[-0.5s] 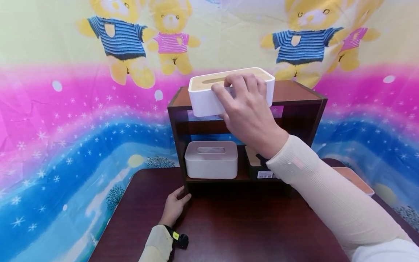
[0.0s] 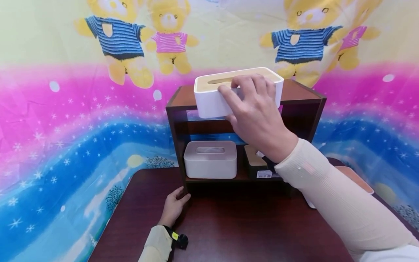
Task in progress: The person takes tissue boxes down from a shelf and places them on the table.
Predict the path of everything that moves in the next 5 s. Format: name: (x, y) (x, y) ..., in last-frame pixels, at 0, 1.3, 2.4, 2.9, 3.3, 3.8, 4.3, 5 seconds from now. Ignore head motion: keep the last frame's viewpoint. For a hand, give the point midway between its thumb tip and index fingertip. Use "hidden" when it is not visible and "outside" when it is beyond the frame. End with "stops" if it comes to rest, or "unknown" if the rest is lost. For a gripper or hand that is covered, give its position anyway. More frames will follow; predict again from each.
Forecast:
white tissue box with light bamboo lid: (239, 92) (254, 95) (269, 101) (275, 104) (279, 108) (289, 114) (292, 118) (301, 127)
right hand: (224, 102) (240, 105) (256, 114) (262, 119) (267, 124) (278, 131) (282, 136) (295, 146)

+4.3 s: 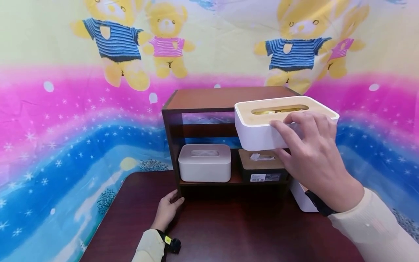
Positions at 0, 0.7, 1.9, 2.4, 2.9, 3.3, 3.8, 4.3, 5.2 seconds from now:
white tissue box with light bamboo lid: (285, 122) (293, 130) (304, 141) (309, 144) (313, 149) (315, 153) (318, 159) (321, 167) (330, 178)
right hand: (276, 139) (288, 149) (300, 158) (305, 161) (310, 167) (312, 172) (315, 179) (319, 186) (328, 197)

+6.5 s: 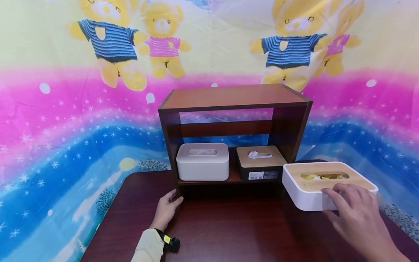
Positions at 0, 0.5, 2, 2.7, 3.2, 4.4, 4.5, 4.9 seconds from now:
white tissue box with light bamboo lid: (329, 185) (331, 190) (332, 203) (336, 212) (338, 218) (338, 225) stops
right hand: (329, 204) (332, 208) (332, 224) (336, 235) (337, 241) (339, 250) stops

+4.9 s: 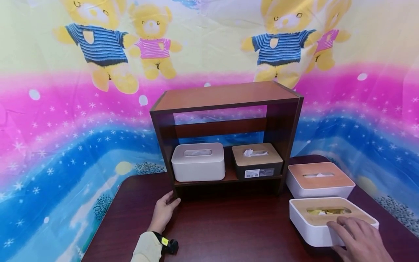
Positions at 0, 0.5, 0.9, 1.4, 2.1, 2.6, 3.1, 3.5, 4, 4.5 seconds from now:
white tissue box with light bamboo lid: (333, 221) (332, 222) (332, 222) (334, 223) (335, 227) (335, 230) (335, 231) (331, 229) stops
right hand: (333, 243) (332, 242) (332, 242) (335, 245) (335, 253) (331, 258) (330, 257) (331, 255) (322, 245) (317, 234)

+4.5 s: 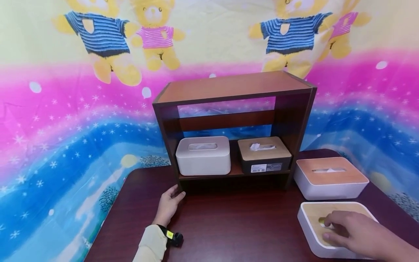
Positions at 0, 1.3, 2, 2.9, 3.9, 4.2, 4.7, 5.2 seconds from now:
right hand: (327, 233) (313, 184) (309, 164) (305, 148) (301, 149) (302, 152) (302, 155) (301, 156)

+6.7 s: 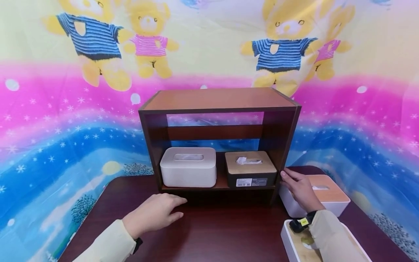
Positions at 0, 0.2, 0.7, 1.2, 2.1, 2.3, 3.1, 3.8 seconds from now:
left hand: (187, 210) (197, 211) (207, 203) (219, 196) (237, 184) (240, 183) (247, 181) (245, 181)

